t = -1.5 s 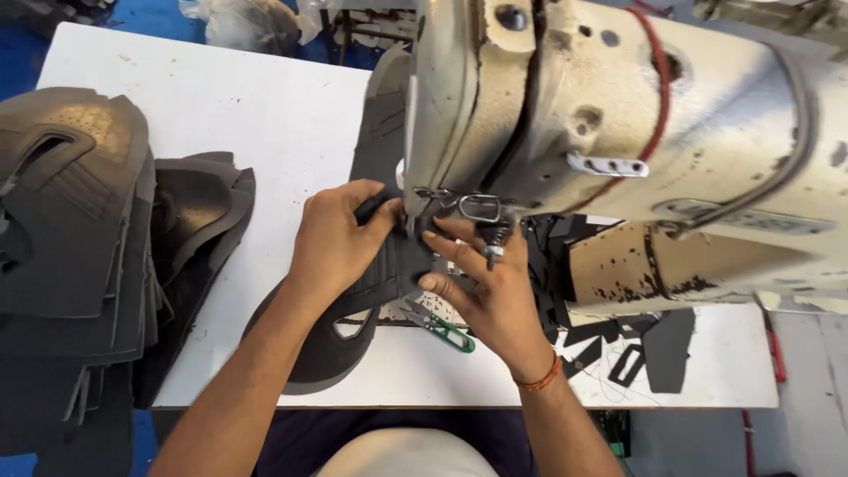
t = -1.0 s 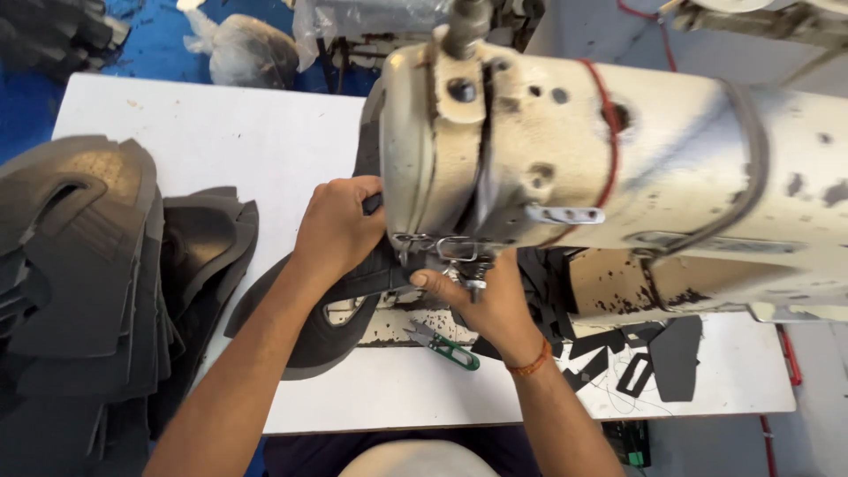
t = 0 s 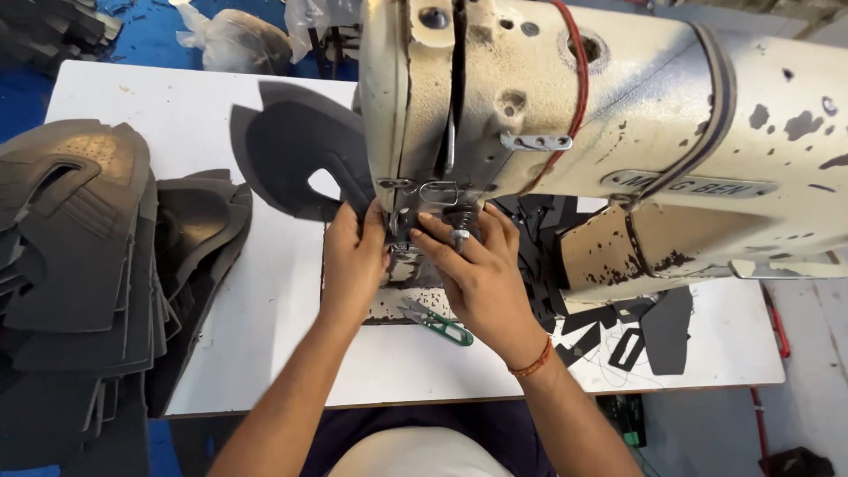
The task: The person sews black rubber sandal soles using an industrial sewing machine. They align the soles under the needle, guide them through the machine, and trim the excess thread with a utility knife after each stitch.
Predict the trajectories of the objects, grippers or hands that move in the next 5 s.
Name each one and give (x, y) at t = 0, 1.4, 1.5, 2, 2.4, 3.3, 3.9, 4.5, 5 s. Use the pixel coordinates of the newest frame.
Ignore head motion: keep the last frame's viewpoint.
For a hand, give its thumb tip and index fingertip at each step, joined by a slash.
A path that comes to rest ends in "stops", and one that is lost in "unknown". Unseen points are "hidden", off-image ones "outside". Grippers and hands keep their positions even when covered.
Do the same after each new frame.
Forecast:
black rubber sandal piece: (338, 166) (332, 183) stops
black rubber sandal piece: (69, 205) (69, 205) (69, 205) (69, 205) (51, 232) (363, 352) (394, 393) (457, 356) (470, 384)
left hand: (382, 204)/(396, 211) (293, 244)/(262, 219) (290, 227)/(257, 182) (176, 220)/(152, 205) (142, 262)/(72, 231) (332, 399)/(334, 395) (361, 437)/(355, 434) (426, 388)/(425, 361) (439, 404)/(442, 368)
right hand: (450, 265)/(415, 234) (666, 281)/(748, 280) (623, 300)/(664, 295) (448, 340)/(451, 313) (445, 339)/(452, 314) (408, 431)/(401, 415) (508, 339)/(518, 328) (447, 434)/(455, 432) (475, 415)/(485, 368)

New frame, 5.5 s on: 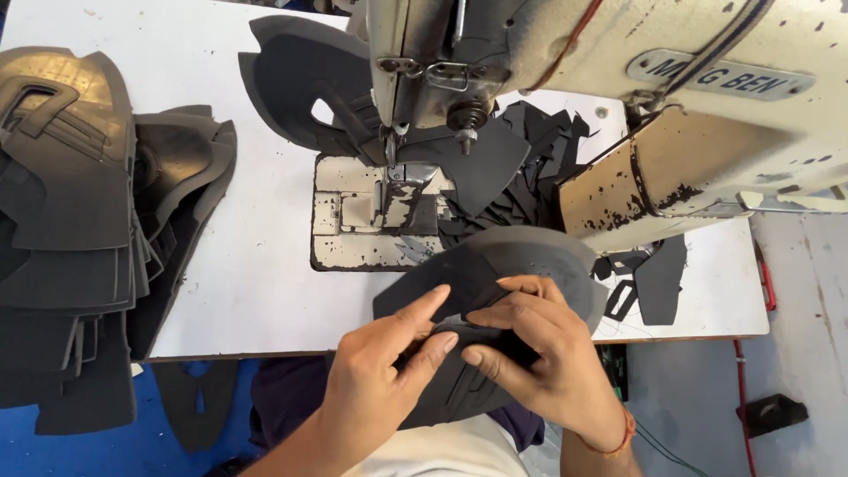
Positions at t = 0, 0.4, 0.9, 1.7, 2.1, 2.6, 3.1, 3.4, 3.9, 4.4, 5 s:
black rubber sandal piece: (477, 311) (460, 319) (452, 324) (478, 329) (481, 320) (389, 194) (394, 180) (389, 195) (422, 184) (402, 200) (399, 180)
left hand: (451, 339)/(443, 289) (442, 361)/(433, 337) (439, 380)/(446, 354) (469, 397)/(464, 374) (469, 361)/(472, 352) (393, 189)/(394, 190) (393, 176)/(394, 176) (391, 174)/(394, 175) (402, 181)/(401, 181) (396, 176)/(393, 172) (397, 180)/(399, 167)
right hand: (467, 353)/(478, 321) (482, 358)/(495, 338) (476, 367)/(487, 351) (493, 397)/(506, 370) (486, 366)/(495, 353) (420, 199)/(417, 170) (423, 180)/(419, 155) (426, 180)/(419, 154) (748, 179)/(776, 185) (436, 257)/(457, 203) (412, 210)/(422, 188)

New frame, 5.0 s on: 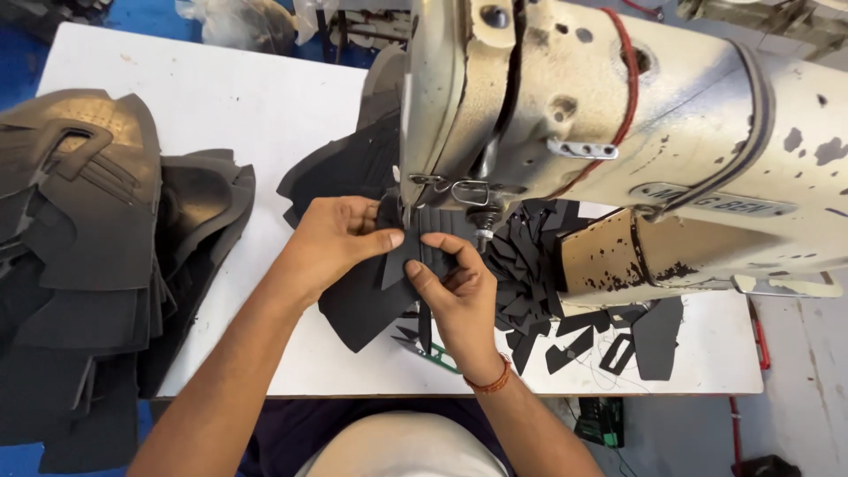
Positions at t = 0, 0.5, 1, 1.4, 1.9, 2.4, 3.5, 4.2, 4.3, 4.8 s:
black rubber sandal piece: (338, 170) (338, 170) (338, 170) (338, 170) (338, 170) (338, 170) (338, 170) (317, 185) (294, 229) (284, 338)
black rubber sandal piece: (404, 258) (404, 248) (396, 233) (389, 217) (399, 210) (396, 212) (392, 218) (371, 244) stops
green thread snips: (433, 351) (433, 351) (433, 351) (433, 351) (433, 351) (433, 351) (433, 351) (425, 369) (438, 376) (328, 322)
left hand: (400, 238)/(402, 223) (399, 246)/(399, 223) (396, 219)/(401, 186) (396, 202)/(404, 191) (400, 208)/(391, 207) (393, 196)/(388, 198) (385, 204)/(384, 218) (307, 154)/(235, 105) (295, 203)/(278, 181) (292, 353)/(271, 354)
right hand: (413, 265)/(424, 243) (420, 263)/(427, 230) (420, 236)/(426, 224) (418, 215)/(419, 214) (427, 264)/(440, 223) (419, 250)/(433, 213) (419, 254)/(437, 210) (438, 362)/(438, 353) (449, 362)/(448, 353) (348, 298)/(343, 326)

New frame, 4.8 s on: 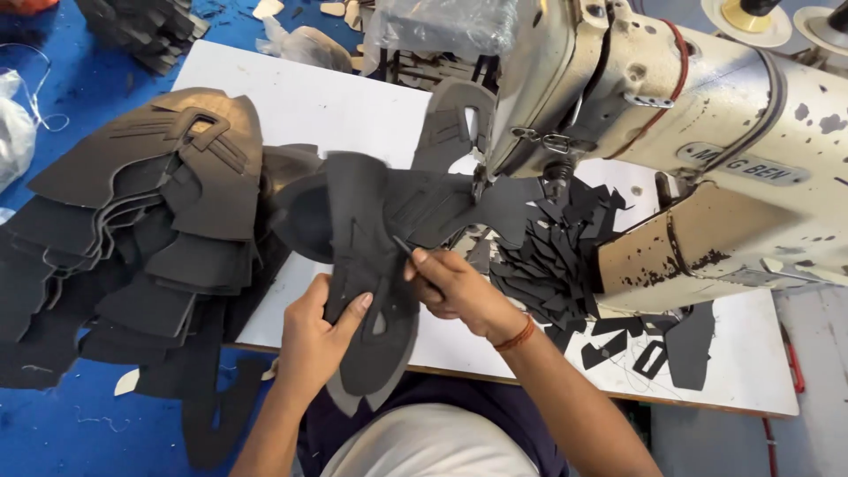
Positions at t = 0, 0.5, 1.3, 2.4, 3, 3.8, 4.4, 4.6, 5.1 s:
black rubber sandal piece: (368, 278) (214, 72) hidden hidden hidden hidden hidden hidden hidden
black rubber sandal piece: (431, 205) (431, 205) (435, 257) (443, 250) (429, 255) (429, 245) (400, 215) (396, 226) (409, 157)
green thread snips: (413, 257) (468, 312) (474, 318) stops
left hand: (368, 299)/(349, 301) (46, 96)/(47, 64) (450, 216)/(439, 213) (461, 208)/(456, 206) (457, 192)/(448, 188) (462, 183)/(451, 181) (465, 209)/(463, 210) (483, 276)/(479, 263) (455, 188)/(456, 200)
right hand: (419, 254)/(411, 281) (459, 316)/(468, 307) (484, 238)/(485, 207) (491, 233)/(489, 207) (489, 219)/(488, 193) (482, 230)/(476, 224) (480, 221)/(478, 213) (479, 223)/(477, 215) (511, 246)/(513, 238)

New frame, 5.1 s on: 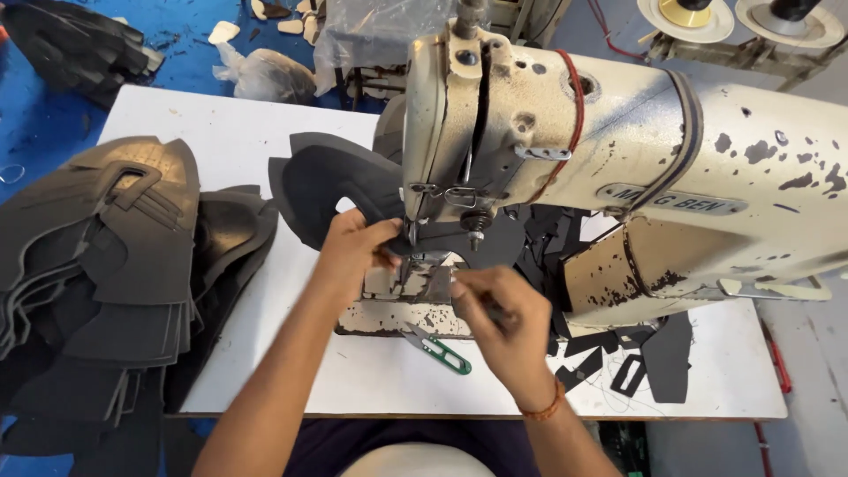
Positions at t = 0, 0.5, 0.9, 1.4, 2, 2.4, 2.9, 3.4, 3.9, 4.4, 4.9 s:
black rubber sandal piece: (119, 212) (119, 212) (119, 212) (119, 212) (119, 212) (119, 212) (119, 212) (119, 212) (120, 229) (86, 291) (317, 347)
green thread snips: (439, 350) (439, 350) (439, 350) (439, 350) (439, 350) (439, 350) (441, 350) (461, 329) (466, 337) (472, 345) (476, 336)
left hand: (402, 225)/(405, 236) (401, 222)/(407, 240) (405, 216)/(414, 220) (407, 214)/(413, 229) (330, 232)/(318, 196) (333, 248)/(308, 227) unknown
right hand: (456, 288)/(457, 280) (466, 270)/(432, 229) (697, 256)/(726, 258) (684, 269)/(733, 273) (670, 285)/(713, 285) (674, 295)/(723, 294) (435, 379)/(436, 357) (466, 354)/(456, 339) (471, 352)/(461, 337) (454, 359)/(455, 344) (374, 409)/(374, 398)

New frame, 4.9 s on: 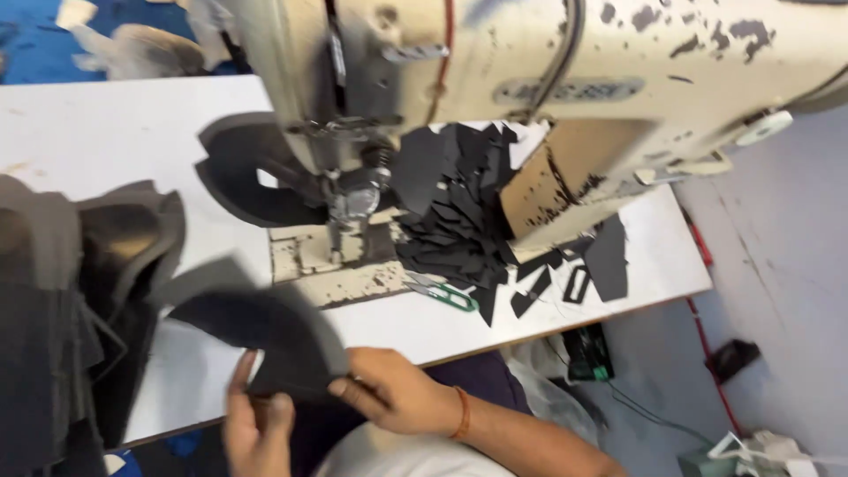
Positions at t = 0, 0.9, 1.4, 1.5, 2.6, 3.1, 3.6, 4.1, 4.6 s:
black rubber sandal piece: (265, 338) (366, 328) (369, 323) (368, 322) (396, 342) (402, 340) (398, 346) (417, 330) (334, 262)
left hand: (282, 395)/(259, 359) (359, 346)/(351, 335) (357, 341)/(364, 316) (361, 346)/(368, 319) (389, 377)/(379, 353) (388, 375)/(385, 358) (390, 374)/(391, 362) (424, 363)/(421, 354) (330, 221)/(331, 226)
right hand: (338, 384)/(337, 373) (445, 311)/(444, 315) (374, 414)/(373, 409) (376, 413)/(377, 409) (422, 371)/(424, 348) (423, 366)/(420, 349) (419, 368)/(424, 352) (436, 361)/(435, 340) (358, 245)/(347, 217)

